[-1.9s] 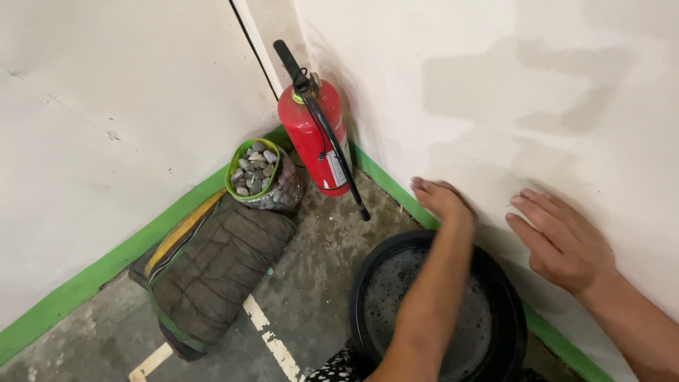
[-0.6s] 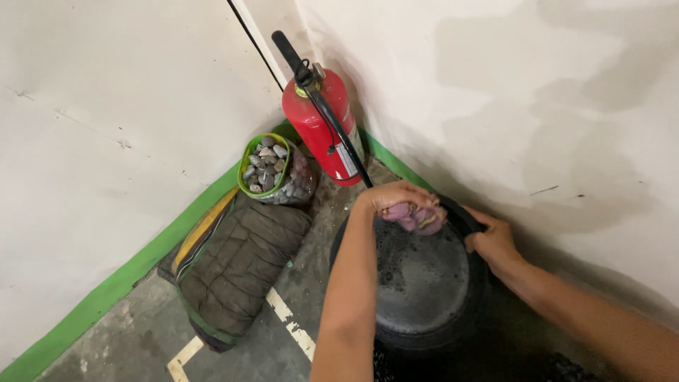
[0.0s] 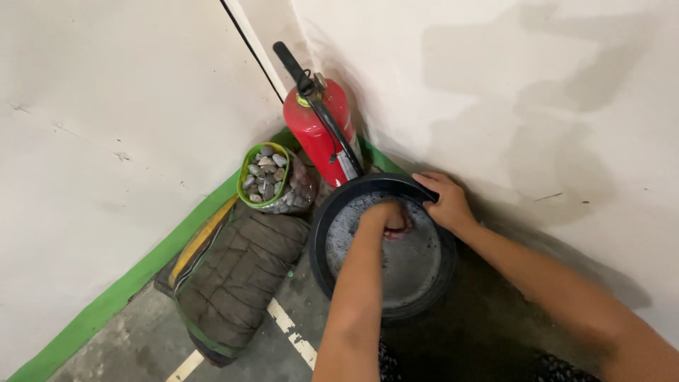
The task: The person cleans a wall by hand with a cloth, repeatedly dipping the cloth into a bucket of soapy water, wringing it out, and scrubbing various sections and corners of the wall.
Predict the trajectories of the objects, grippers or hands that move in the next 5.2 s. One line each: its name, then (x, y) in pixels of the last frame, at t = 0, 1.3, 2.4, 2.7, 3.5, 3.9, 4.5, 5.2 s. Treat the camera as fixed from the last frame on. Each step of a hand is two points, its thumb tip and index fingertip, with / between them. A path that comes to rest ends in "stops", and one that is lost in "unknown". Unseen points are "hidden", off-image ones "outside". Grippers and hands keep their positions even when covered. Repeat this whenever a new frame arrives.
purple cleaning cloth: (398, 227) (437, 180) (460, 159) (469, 150) (384, 237) (384, 235) (391, 236) (379, 216)
black plastic bucket: (383, 247) (366, 246) stops
left hand: (404, 227)/(404, 229) (454, 185)/(450, 174) (470, 197)/(450, 182) (489, 168)/(470, 145) (394, 224)/(395, 221) (388, 227)/(388, 219) (383, 233)/(384, 231) (374, 187)/(387, 198)
right hand: (427, 201)/(416, 174) (486, 159)/(461, 117) (473, 137)/(454, 111) (518, 128)/(488, 99) (431, 202)/(412, 203) (398, 222)/(384, 196) (396, 247)/(391, 231) (380, 232)/(380, 215)

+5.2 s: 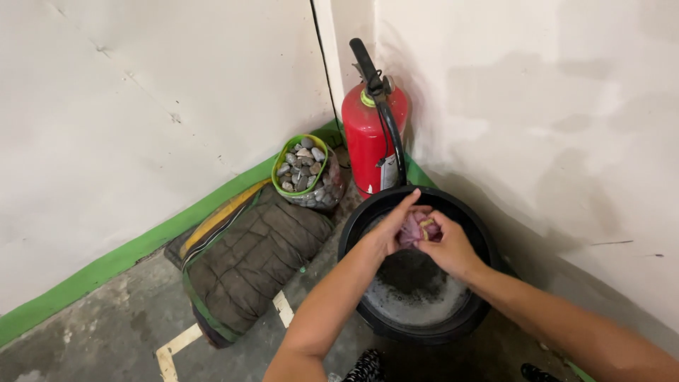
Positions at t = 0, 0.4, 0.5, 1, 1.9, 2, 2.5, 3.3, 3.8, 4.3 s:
purple cleaning cloth: (419, 227) (446, 224) (447, 223) (439, 227) (465, 146) (477, 85) outside outside (552, 111) (540, 154)
left hand: (420, 199)/(428, 212) (463, 205)/(457, 208) (465, 196)/(458, 209) (453, 176)/(446, 199) (459, 160)/(466, 127) (494, 116)/(476, 75) outside (621, 3)/outside (562, 134)/(529, 101) (557, 167)/(515, 147)
right hand: (420, 243)/(422, 227) (429, 244)/(421, 215) (427, 241)/(415, 221) (416, 228)/(415, 216) (516, 179)/(510, 137) (552, 154)/(563, 100) (661, 124)/outside outside outside (566, 117)/(550, 87)

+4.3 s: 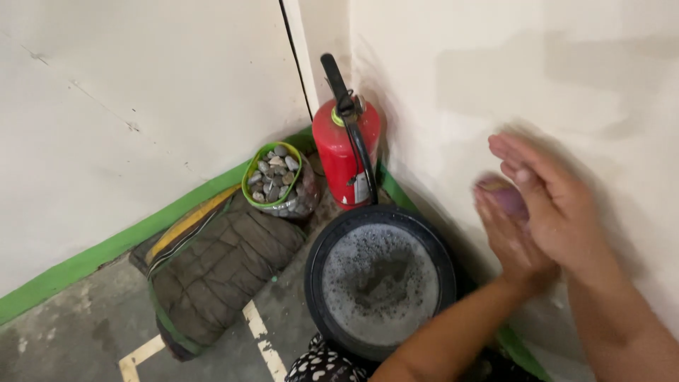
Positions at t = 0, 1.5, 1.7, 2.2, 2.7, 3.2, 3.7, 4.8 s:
purple cleaning cloth: (504, 198) (469, 252) (514, 265) (387, 277) (381, 249) (385, 263) (394, 250) (393, 276)
left hand: (519, 213)/(481, 188) (474, 235)/(461, 236) (502, 239)/(487, 236) (390, 270)/(387, 263) (374, 268)/(374, 263) (378, 265)/(382, 260) (398, 222)/(400, 233) (391, 236)/(403, 245)
right hand: (522, 173)/(508, 140) (473, 187)/(457, 171) (477, 195)/(459, 181) (421, 236)/(422, 211) (395, 216)/(407, 205) (390, 217)/(394, 203) (402, 226)/(394, 234) (386, 232)/(390, 242)

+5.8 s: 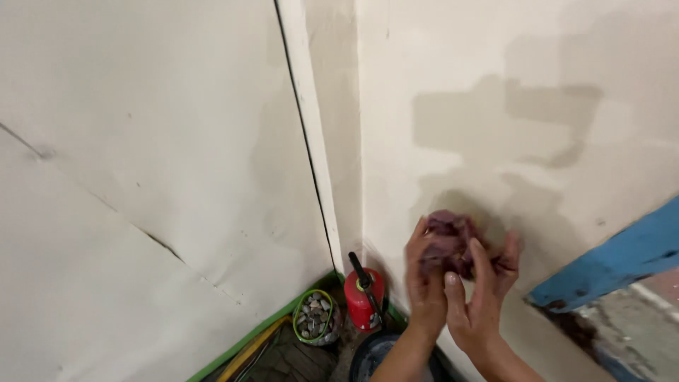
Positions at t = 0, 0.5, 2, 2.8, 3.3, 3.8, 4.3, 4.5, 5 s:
purple cleaning cloth: (449, 244) (524, 197) (531, 43) outside outside outside outside outside outside
left hand: (444, 269)/(452, 249) (545, 191)/(545, 169) (568, 125)/(613, 86) outside outside outside outside (430, 14)/outside outside
right hand: (455, 277)/(477, 248) (507, 244)/(509, 207) (567, 41)/(589, 10) outside outside outside (510, 29)/(497, 15) (517, 30)/(514, 7) (567, 34)/(556, 33)

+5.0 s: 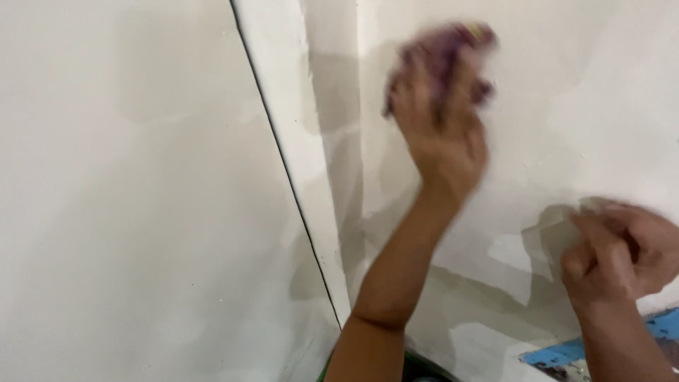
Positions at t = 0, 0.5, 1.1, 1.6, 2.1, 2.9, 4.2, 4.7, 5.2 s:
purple cleaning cloth: (441, 70) (451, 88) (412, 111) (403, 164) (397, 146) (364, 142) (369, 193) (373, 205) (387, 163)
left hand: (485, 116)/(481, 87) (468, 134)/(457, 103) (437, 148)/(427, 123) (423, 196)/(409, 178) (415, 169)/(402, 148) (371, 151)/(373, 130) (376, 202)/(373, 181) (379, 207)/(379, 191) (403, 177)/(393, 160)
right hand: (586, 223)/(574, 218) (548, 193)/(528, 178) (537, 194)/(512, 192) (534, 202)/(513, 197) (523, 195)/(499, 193) (464, 181)/(449, 165) (462, 180)/(443, 174) (462, 177)/(446, 175) (456, 220)/(445, 227)

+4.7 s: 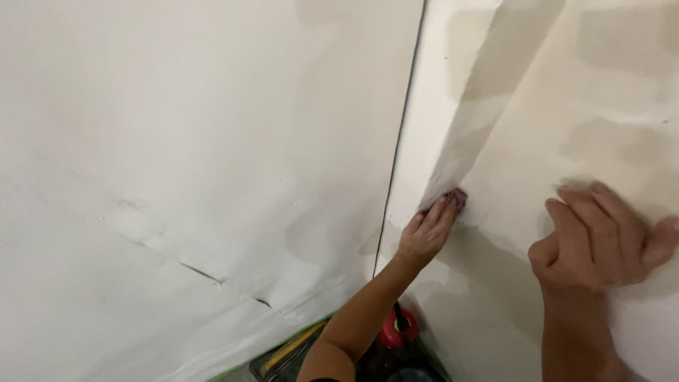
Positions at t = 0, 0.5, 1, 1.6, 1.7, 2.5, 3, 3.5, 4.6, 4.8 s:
purple cleaning cloth: (449, 203) (489, 169) (512, 173) (465, 221) (468, 211) (512, 149) (521, 191) (485, 218) (472, 219) (617, 355)
left hand: (453, 207)/(464, 192) (497, 190)/(498, 168) (514, 197)/(516, 175) (480, 215)/(483, 208) (480, 214)/(484, 205) (519, 177)/(519, 153) (534, 214)/(529, 186) (507, 228)/(494, 206) (499, 240)/(465, 214) (602, 365)/(597, 345)
right hand: (574, 219)/(554, 209) (536, 259)/(518, 259) (546, 266)/(527, 263) (547, 266)/(527, 256) (549, 262)/(529, 256) (542, 267)/(525, 264) (592, 307)/(572, 297) (594, 318)/(579, 308) outside outside

